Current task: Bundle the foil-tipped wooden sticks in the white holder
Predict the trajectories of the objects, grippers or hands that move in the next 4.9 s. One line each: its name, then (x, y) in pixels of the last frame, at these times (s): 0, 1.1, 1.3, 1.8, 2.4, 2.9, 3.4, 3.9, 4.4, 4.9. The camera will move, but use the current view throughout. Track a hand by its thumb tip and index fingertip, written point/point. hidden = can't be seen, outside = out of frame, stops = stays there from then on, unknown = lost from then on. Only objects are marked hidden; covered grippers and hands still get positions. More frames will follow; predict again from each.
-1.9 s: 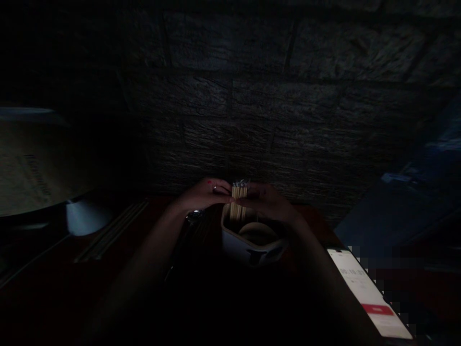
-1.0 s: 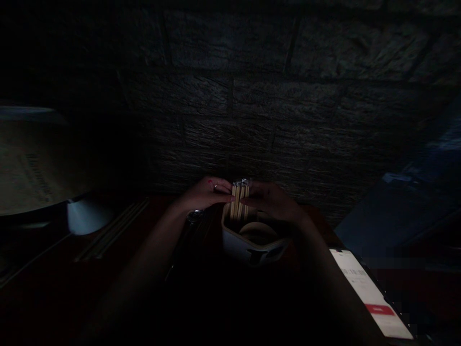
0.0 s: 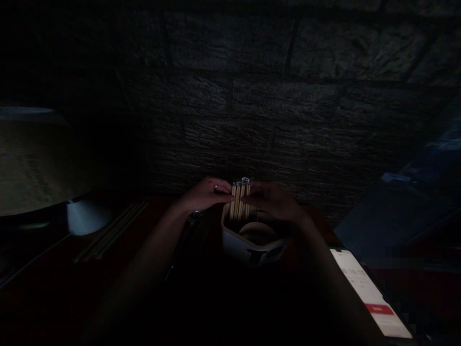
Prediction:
right hand: (242, 200)/(235, 193) (245, 206)/(242, 201) (246, 202)/(243, 199) (249, 200)/(246, 199) (251, 196)/(248, 192) (246, 199)/(243, 197) (244, 199)/(237, 193) (245, 202)/(240, 197) stops

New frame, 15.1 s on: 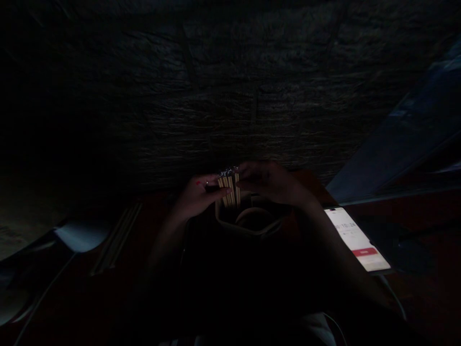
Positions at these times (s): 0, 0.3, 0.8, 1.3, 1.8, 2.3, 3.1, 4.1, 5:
left hand: (232, 189)/(232, 183) (232, 189)/(233, 184) (233, 189)/(233, 184) (233, 188)/(233, 184) (233, 188)/(233, 185) (233, 189)/(234, 184) (223, 185)/(224, 182) (225, 184)/(226, 178) (229, 181)/(226, 173)
right hand: (240, 185)/(233, 177) (239, 186)/(233, 179) (238, 185)/(231, 179) (237, 186)/(230, 181) (238, 185)/(232, 182) (238, 189)/(234, 186) (231, 190)/(223, 182) (231, 192)/(223, 182) (235, 188)/(231, 183)

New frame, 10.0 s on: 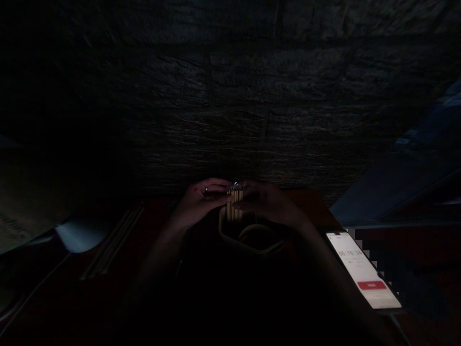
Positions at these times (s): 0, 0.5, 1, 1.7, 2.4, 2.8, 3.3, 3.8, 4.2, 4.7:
left hand: (234, 197)/(231, 185) (235, 199)/(233, 187) (238, 200)/(235, 188) (239, 203)/(241, 201) (239, 206)/(242, 201) (240, 209)/(241, 206) (242, 208)/(241, 210) (241, 208)/(241, 210) (241, 209)/(245, 208) (239, 210)/(240, 208)
right hand: (237, 206)/(231, 196) (238, 208)/(232, 195) (242, 204)/(238, 198) (241, 204)/(237, 194) (240, 212)/(234, 198) (239, 212)/(234, 196) (237, 215)/(234, 198) (238, 215)/(233, 197) (235, 201)/(231, 194) (227, 201)/(229, 181)

